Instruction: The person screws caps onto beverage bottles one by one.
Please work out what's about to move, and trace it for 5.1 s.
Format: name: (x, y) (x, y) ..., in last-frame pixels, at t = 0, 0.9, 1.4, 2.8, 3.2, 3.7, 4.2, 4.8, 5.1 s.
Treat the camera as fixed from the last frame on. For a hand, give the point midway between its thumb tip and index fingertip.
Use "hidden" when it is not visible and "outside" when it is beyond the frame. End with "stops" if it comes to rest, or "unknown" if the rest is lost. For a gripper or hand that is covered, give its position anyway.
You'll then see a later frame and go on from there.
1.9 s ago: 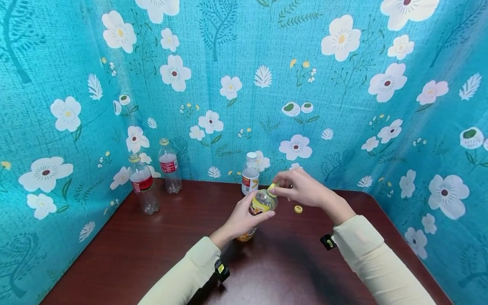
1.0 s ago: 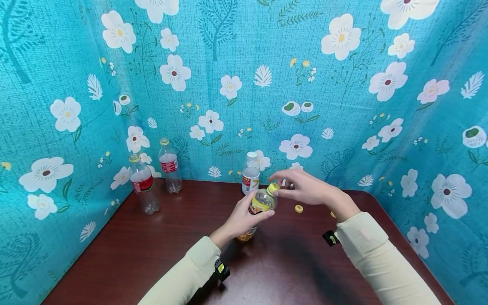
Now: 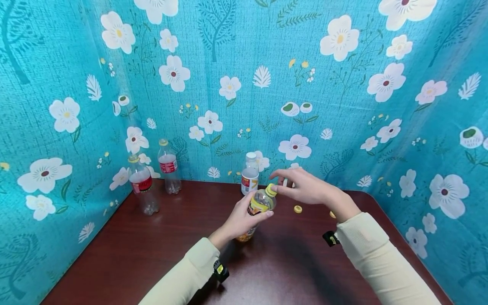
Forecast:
right hand: (274, 185) (275, 187) (273, 194) (275, 195) (272, 192) (271, 194) stops

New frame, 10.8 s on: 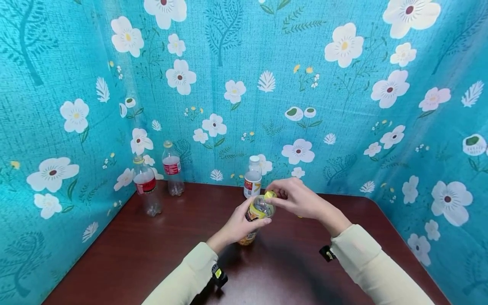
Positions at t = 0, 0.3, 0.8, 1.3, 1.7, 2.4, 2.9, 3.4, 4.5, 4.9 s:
yellow-label iced tea bottle: (255, 219) (256, 218) (257, 219) (256, 218) (256, 219) (244, 208) (233, 185) (230, 176) stops
bright yellow bottle cap: (269, 195) (271, 193) (273, 196) (272, 194) (271, 196) (252, 183) (233, 162) (229, 155) stops
left hand: (271, 208) (272, 208) (273, 209) (272, 208) (270, 208) (255, 195) (238, 173) (233, 164) (216, 156) (191, 151)
right hand: (270, 199) (272, 199) (271, 201) (271, 199) (271, 200) (294, 201) (309, 206) (321, 205) (339, 212) (335, 216)

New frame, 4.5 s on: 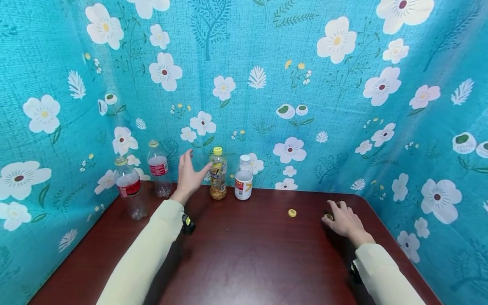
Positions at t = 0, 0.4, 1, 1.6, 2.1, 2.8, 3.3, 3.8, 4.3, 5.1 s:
clear red-label cola bottle: (159, 170) (159, 170) (159, 170) (160, 170) (163, 171) (183, 183) (192, 194) (195, 195) (202, 198) (218, 201)
golden yellow bottle cap: (329, 217) (328, 218) (328, 218) (329, 220) (328, 221) (319, 222) (316, 226) (312, 222) (302, 212) (279, 194)
left hand: (205, 156) (178, 151) (158, 147) (160, 153) (165, 153) (186, 166) (199, 175) (204, 175) (214, 177) (235, 185)
right hand: (331, 211) (327, 215) (328, 220) (329, 223) (329, 223) (321, 223) (319, 227) (315, 223) (304, 214) (281, 196)

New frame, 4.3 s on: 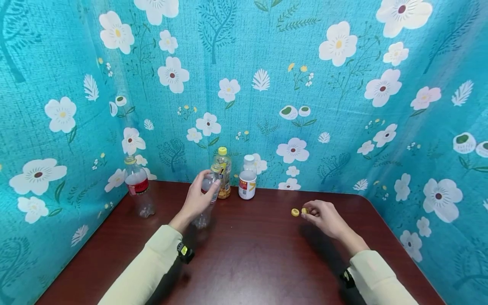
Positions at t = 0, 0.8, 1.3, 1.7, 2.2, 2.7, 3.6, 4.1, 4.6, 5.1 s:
clear red-label cola bottle: (208, 196) (223, 199) (233, 203) (237, 206) (243, 207) stops
golden yellow bottle cap: (304, 211) (282, 192) (274, 187) (272, 182) (266, 179) (263, 183) stops
left hand: (219, 176) (239, 183) (251, 192) (255, 191) (261, 192) (263, 195) stops
right hand: (307, 213) (284, 194) (276, 189) (274, 185) (269, 181) (266, 184) (266, 186) (264, 182) (266, 186) (266, 186)

